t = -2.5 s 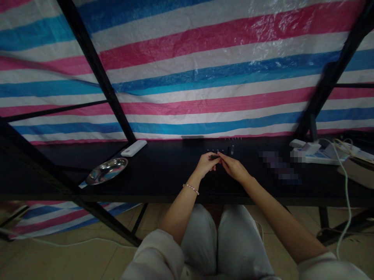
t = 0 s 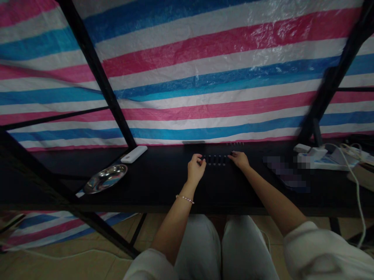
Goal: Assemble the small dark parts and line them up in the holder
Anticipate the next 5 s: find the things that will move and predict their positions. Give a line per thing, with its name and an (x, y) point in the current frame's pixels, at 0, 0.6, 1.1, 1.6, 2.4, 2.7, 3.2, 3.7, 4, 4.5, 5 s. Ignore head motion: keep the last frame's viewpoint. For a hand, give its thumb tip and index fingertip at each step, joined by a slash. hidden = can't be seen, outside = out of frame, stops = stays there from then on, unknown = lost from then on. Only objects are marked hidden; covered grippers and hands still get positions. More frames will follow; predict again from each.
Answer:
small dark cylindrical part: (231, 154) (236, 149) (218, 164) (217, 165) (222, 167) (222, 166) (218, 164) (214, 162) (214, 162) (214, 163) (211, 164)
left hand: (204, 160)/(202, 157) (210, 162)/(210, 164) (217, 165)/(218, 168) (216, 165)/(217, 169) (219, 171)/(219, 173) (218, 169)/(218, 173) (218, 168)/(218, 173) (216, 165)/(216, 168) (215, 164)/(214, 165) (211, 161)/(209, 161) (217, 166)/(215, 163)
right hand: (228, 156)/(230, 155) (234, 152)/(234, 147) (224, 165)/(214, 158) (223, 165)/(215, 158) (227, 161)/(221, 156) (229, 163)/(220, 156) (224, 165)/(215, 157) (222, 167)/(212, 157) (221, 167)/(211, 158) (221, 165)/(219, 162) (219, 168)/(216, 168)

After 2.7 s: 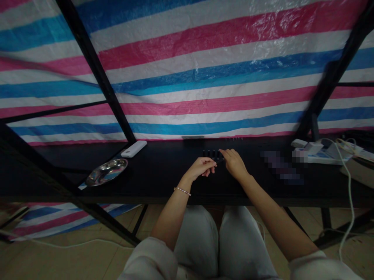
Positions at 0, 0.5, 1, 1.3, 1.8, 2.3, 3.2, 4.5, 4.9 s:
small dark cylindrical part: (220, 160) (217, 158) (213, 156) (213, 157) (213, 158) (210, 158) (200, 154) stops
left hand: (216, 163)/(216, 167) (216, 162)/(216, 167) (214, 159)/(214, 162) (213, 158)/(213, 159) (209, 155)/(208, 155) (215, 160)/(214, 157) (200, 160)/(199, 159) (201, 160)/(199, 165) (201, 160)/(199, 166)
right hand: (227, 157)/(219, 151) (222, 159)/(214, 152) (220, 161)/(211, 152) (219, 162)/(209, 152) (220, 159)/(217, 157) (217, 162)/(215, 162) (220, 161)/(216, 160) (234, 160)/(234, 162) (234, 161)/(233, 163)

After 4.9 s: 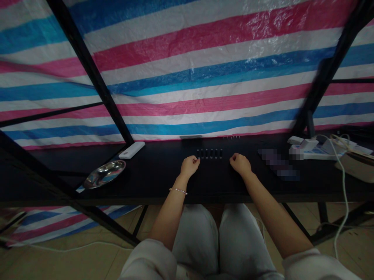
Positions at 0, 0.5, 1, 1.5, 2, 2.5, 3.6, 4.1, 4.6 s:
small dark cylindrical part: (221, 153) (221, 153) (221, 153) (221, 153) (221, 153) (227, 148) (214, 155) stops
left hand: (199, 160)/(198, 165) (199, 160)/(198, 165) (200, 160)/(198, 165) (200, 160)/(198, 165) (200, 160)/(198, 165) (203, 156)/(202, 161) (213, 158)/(213, 154) (212, 154)/(211, 156) (211, 151)/(210, 158)
right hand: (232, 159)/(231, 161) (232, 159)/(231, 161) (231, 159)/(231, 161) (222, 160)/(224, 157) (220, 158)/(222, 157) (225, 153)/(225, 154) (218, 157)/(217, 158) stops

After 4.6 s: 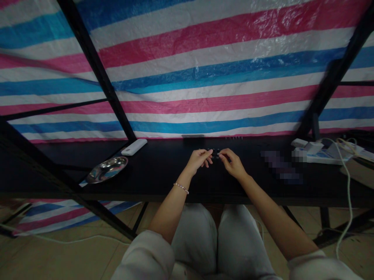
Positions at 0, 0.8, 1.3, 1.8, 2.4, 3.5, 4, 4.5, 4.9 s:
small dark cylindrical part: (215, 155) (217, 154) (218, 154) (215, 154) (215, 154) (233, 150) (233, 144) stops
left hand: (212, 150)/(212, 158) (216, 154)/(216, 152) (217, 153)/(215, 152) (215, 151)/(212, 149) (217, 157)/(213, 155) (213, 156)/(213, 162) (205, 156)/(205, 162) stops
right hand: (221, 156)/(219, 156) (221, 157)/(218, 156) (221, 158)/(217, 153) (220, 158)/(217, 154) (220, 159)/(217, 156) (231, 153)/(233, 155) (232, 147)/(234, 149) stops

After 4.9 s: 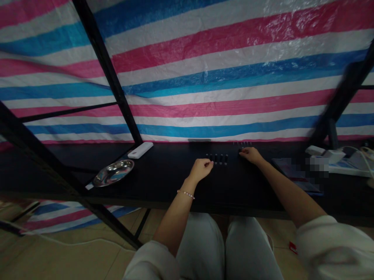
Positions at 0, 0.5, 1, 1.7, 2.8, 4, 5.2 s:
left hand: (213, 163)/(211, 170) (213, 163)/(211, 170) (212, 162)/(211, 170) (225, 161)/(222, 153) (220, 159)/(220, 160) (220, 161)/(222, 165) (221, 162)/(221, 164)
right hand: (240, 154)/(241, 155) (242, 157)/(244, 156) (224, 168)/(227, 166) (228, 161)/(227, 160) (226, 163)/(223, 162) (228, 163)/(225, 165) (227, 163)/(225, 165)

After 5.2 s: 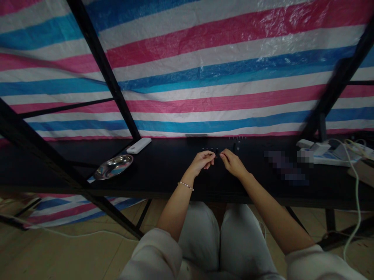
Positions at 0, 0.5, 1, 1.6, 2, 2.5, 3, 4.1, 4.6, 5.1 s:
small dark cylindrical part: (218, 155) (217, 155) (216, 154) (216, 154) (215, 154) (215, 154) (215, 158) (238, 146) stops
right hand: (221, 156)/(220, 158) (221, 156)/(220, 158) (221, 156)/(219, 157) (222, 156)/(219, 154) (220, 158)/(216, 156) (221, 157)/(217, 154) (219, 161)/(216, 160) (234, 148)/(236, 151) (234, 149)/(235, 151) (240, 152)/(239, 152)

